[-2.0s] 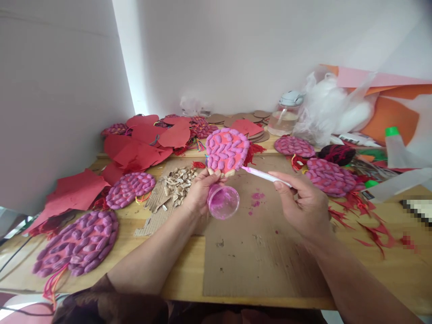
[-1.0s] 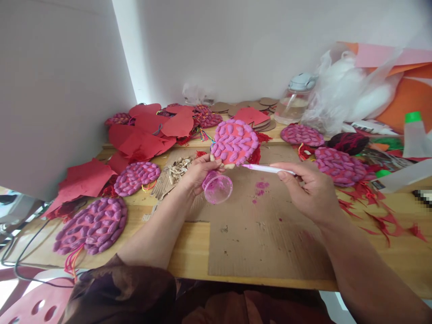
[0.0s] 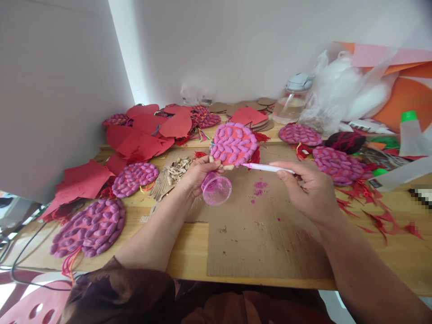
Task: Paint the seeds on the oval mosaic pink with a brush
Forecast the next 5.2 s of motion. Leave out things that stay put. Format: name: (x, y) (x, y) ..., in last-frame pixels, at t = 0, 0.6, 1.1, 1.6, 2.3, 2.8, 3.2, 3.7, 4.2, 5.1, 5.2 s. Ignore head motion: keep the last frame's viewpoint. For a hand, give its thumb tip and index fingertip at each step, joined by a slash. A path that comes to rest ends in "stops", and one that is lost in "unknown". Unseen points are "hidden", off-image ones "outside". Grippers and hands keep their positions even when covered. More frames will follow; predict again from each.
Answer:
left hand: (224, 162)/(218, 164) (223, 163)/(219, 163) (225, 162)/(219, 162) (227, 162)/(219, 162) (229, 162)/(217, 163) (231, 164)/(219, 165) (230, 163)/(219, 165) (234, 167)/(222, 170) (237, 168)/(226, 169) stops
right hand: (280, 170)/(272, 164) (281, 170)/(273, 163) (281, 170)/(274, 162) (278, 172)/(270, 164) (268, 180)/(261, 171) (271, 179)/(265, 172) (276, 176)/(269, 168) (275, 173)/(276, 166) (278, 173)/(272, 169) (277, 175)/(273, 173) (274, 177)/(269, 175)

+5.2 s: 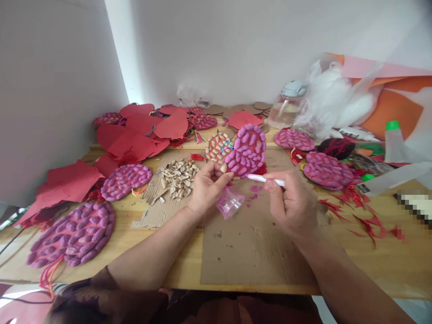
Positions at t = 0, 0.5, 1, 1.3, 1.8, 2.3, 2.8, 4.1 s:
left hand: (236, 173)/(222, 173) (236, 173)/(223, 174) (236, 174)/(223, 174) (234, 174)/(222, 173) (233, 172)/(220, 173) (234, 173)/(221, 172) (227, 167)/(215, 169) (224, 169)/(218, 170)
right hand: (270, 181)/(265, 180) (269, 182)/(264, 180) (272, 179)/(268, 177) (277, 176)/(274, 173) (274, 179)/(270, 176) (273, 178)/(269, 175) (277, 176)/(274, 172) (217, 203)/(229, 178)

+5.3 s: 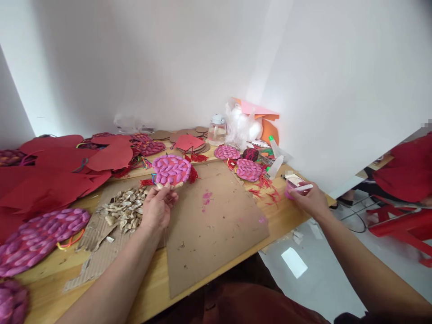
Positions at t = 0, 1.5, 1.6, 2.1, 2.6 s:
right hand: (290, 189)/(299, 186) (283, 187)/(291, 183) (286, 187)/(295, 183) (270, 200)/(267, 195) (285, 200)/(287, 198)

